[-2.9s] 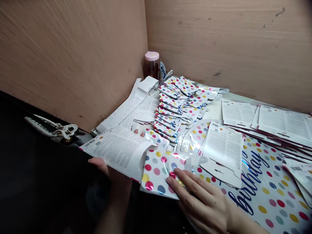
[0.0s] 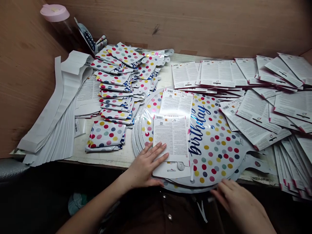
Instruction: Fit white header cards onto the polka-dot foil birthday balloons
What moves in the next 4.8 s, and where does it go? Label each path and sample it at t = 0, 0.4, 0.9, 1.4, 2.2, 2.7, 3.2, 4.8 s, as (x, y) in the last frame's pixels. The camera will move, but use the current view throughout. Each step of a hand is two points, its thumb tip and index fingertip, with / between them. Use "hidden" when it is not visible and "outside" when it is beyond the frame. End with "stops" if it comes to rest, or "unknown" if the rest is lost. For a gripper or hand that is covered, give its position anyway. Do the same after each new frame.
white printed card sleeve: (171, 144) (172, 151) (170, 144) (170, 143) (215, 72) stops
white printed card sleeve: (176, 104) (176, 104) (176, 104) (176, 104) (171, 109) (175, 108) outside hidden
folded polka-dot foil balloon: (106, 135) (106, 135) (106, 135) (106, 135) (106, 135) (106, 135) (106, 135) (112, 173)
left hand: (165, 185)/(170, 155) (163, 187)/(171, 176) (162, 171)/(163, 167) (163, 163)/(161, 168) (161, 127)/(152, 123) (156, 146)/(157, 140) unknown
right hand: (207, 187)/(209, 191) (192, 181)/(195, 184) (184, 173)/(181, 170) (176, 169)/(172, 156) (172, 126)/(170, 125) (182, 138)/(182, 139) (99, 170)/(93, 186) (133, 185)/(109, 177)

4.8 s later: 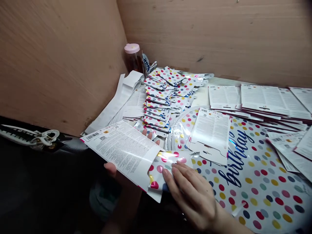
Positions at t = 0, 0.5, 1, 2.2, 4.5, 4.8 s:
white printed card sleeve: hidden hidden (206, 176) (198, 165) (282, 99) (282, 99)
white printed card sleeve: (211, 135) (211, 135) (211, 135) (211, 135) (211, 135) (216, 130)
folded polka-dot foil balloon: (168, 170) (182, 189) hidden hidden hidden hidden
right hand: (181, 189)/(166, 173) (185, 191)/(175, 174) unknown

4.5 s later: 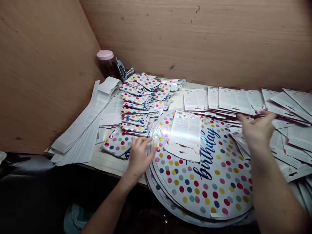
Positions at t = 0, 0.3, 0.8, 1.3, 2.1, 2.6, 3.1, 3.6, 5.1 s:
white printed card sleeve: (185, 135) (186, 131) (169, 141) (8, 198) (71, 167) (117, 160) (163, 155) (174, 154) (174, 154)
folded polka-dot foil balloon: (117, 144) (117, 144) (117, 144) (118, 144) (132, 176) (145, 196) hidden hidden hidden
left hand: (157, 145)/(151, 139) (171, 143)/(168, 143) (163, 187)/(159, 162) (10, 219)/(41, 167) (47, 178)/(76, 146) (97, 164)/(140, 136) (161, 161)/(175, 153) (173, 188)/(174, 166) (173, 190)/(171, 165)
right hand: (234, 113)/(235, 113) (188, 155)/(185, 156) (177, 157)/(176, 158) (114, 175)/(117, 175) (145, 199)/(125, 196) (149, 211)/(134, 221) (169, 189)/(162, 169) (185, 173)/(182, 168) (183, 180)/(181, 177)

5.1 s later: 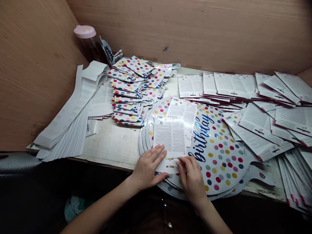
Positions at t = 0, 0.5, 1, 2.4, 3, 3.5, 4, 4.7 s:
white printed card sleeve: (169, 142) (170, 142) (170, 143) (222, 83) stops
white printed card sleeve: (185, 112) (185, 112) (185, 112) (181, 121) (179, 127) (160, 133) (56, 160) (44, 157)
left hand: (169, 175)/(167, 152) (169, 175)/(167, 153) (165, 182)/(168, 163) (174, 129)/(165, 121) (161, 149)/(157, 145) (158, 165)/(157, 159) (66, 162)/(102, 135) (9, 177)/(46, 139)
right hand: (178, 164)/(177, 162) (177, 155)/(177, 158) (177, 188)/(179, 187) (245, 95)/(237, 103) (187, 144)/(178, 140) (175, 150)/(174, 150) (129, 145)/(127, 157) (130, 124)/(126, 124)

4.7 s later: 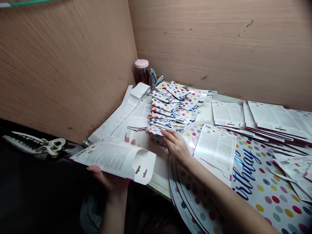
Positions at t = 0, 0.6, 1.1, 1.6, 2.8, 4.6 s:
white printed card sleeve: (115, 159) (136, 154) (170, 166) (208, 179) (208, 174) (288, 119)
folded polka-dot foil balloon: (160, 135) (181, 175) (187, 178) hidden hidden hidden
left hand: (86, 167)/(106, 140) (112, 158)/(138, 134) unknown
right hand: (166, 141)/(161, 141) (194, 192)/(178, 176) (193, 203)/(179, 185) (208, 198)/(193, 188) (216, 192)/(214, 195) unknown

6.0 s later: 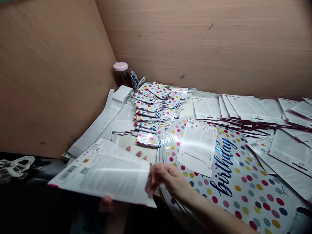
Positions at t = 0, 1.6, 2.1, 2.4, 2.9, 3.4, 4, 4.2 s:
white printed card sleeve: (107, 172) (171, 165) (199, 151) (202, 147) (199, 156) (199, 156) (200, 159) (200, 159)
left hand: (115, 184)/(125, 152) (162, 162)/(181, 155) (194, 175)/(195, 156) (190, 164)/(197, 153) (194, 188)/(193, 176) (197, 191)/(195, 167) (195, 198)/(195, 169) (195, 206)/(196, 173)

